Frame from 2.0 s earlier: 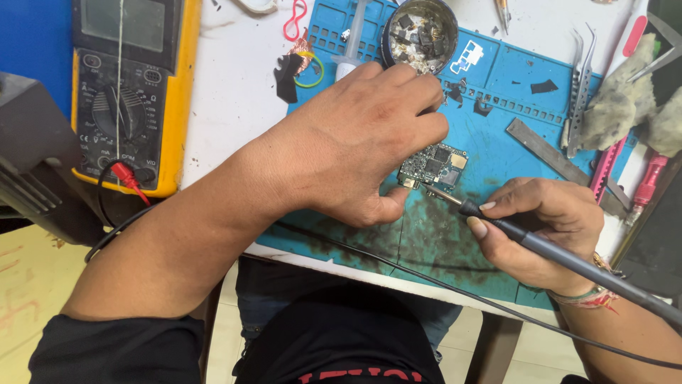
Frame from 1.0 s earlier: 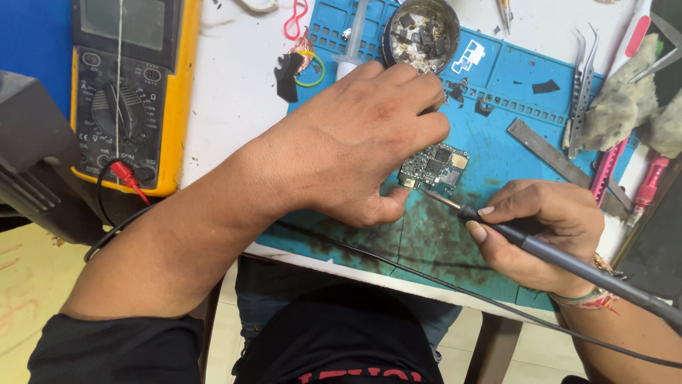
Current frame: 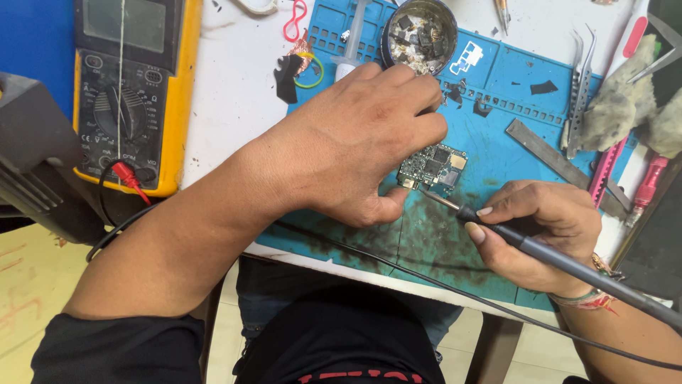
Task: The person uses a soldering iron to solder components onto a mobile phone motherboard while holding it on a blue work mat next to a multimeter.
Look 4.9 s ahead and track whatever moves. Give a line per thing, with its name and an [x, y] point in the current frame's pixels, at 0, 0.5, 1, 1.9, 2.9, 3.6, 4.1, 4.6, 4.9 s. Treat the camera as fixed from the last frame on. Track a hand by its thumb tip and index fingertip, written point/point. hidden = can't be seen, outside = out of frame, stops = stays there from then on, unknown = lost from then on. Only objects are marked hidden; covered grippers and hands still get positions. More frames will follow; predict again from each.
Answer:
left hand: [397, 191]/[415, 138] [395, 192]/[416, 139] [398, 191]/[415, 140] [394, 198]/[416, 143] [397, 195]/[412, 154] [398, 198]/[419, 153] stops
right hand: [477, 224]/[490, 216] [479, 222]/[490, 213] [479, 216]/[494, 209] [493, 217]/[509, 213] stops

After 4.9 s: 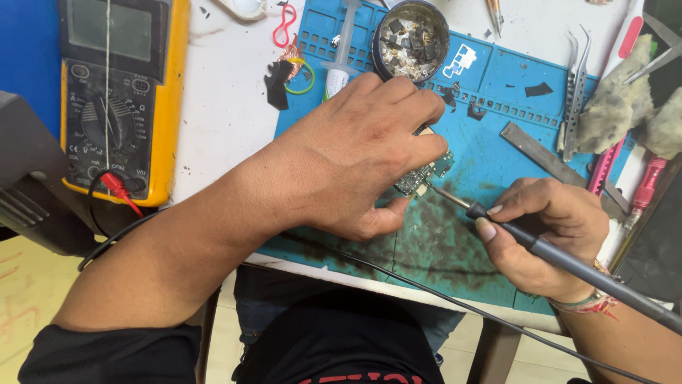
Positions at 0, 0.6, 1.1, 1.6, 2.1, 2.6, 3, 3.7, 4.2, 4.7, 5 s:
left hand: [396, 202]/[418, 155] [395, 202]/[421, 152] [396, 202]/[424, 149] [395, 205]/[423, 152] [393, 203]/[421, 153] [397, 207]/[399, 146] [387, 205]/[420, 155] [394, 194]/[422, 144] [393, 193]/[417, 148] stops
right hand: [487, 219]/[503, 215] [486, 219]/[503, 216] [485, 217]/[501, 212] [482, 218]/[499, 214] [480, 218]/[495, 214] [487, 218]/[503, 214] [487, 221]/[503, 215] [477, 221]/[491, 212] stops

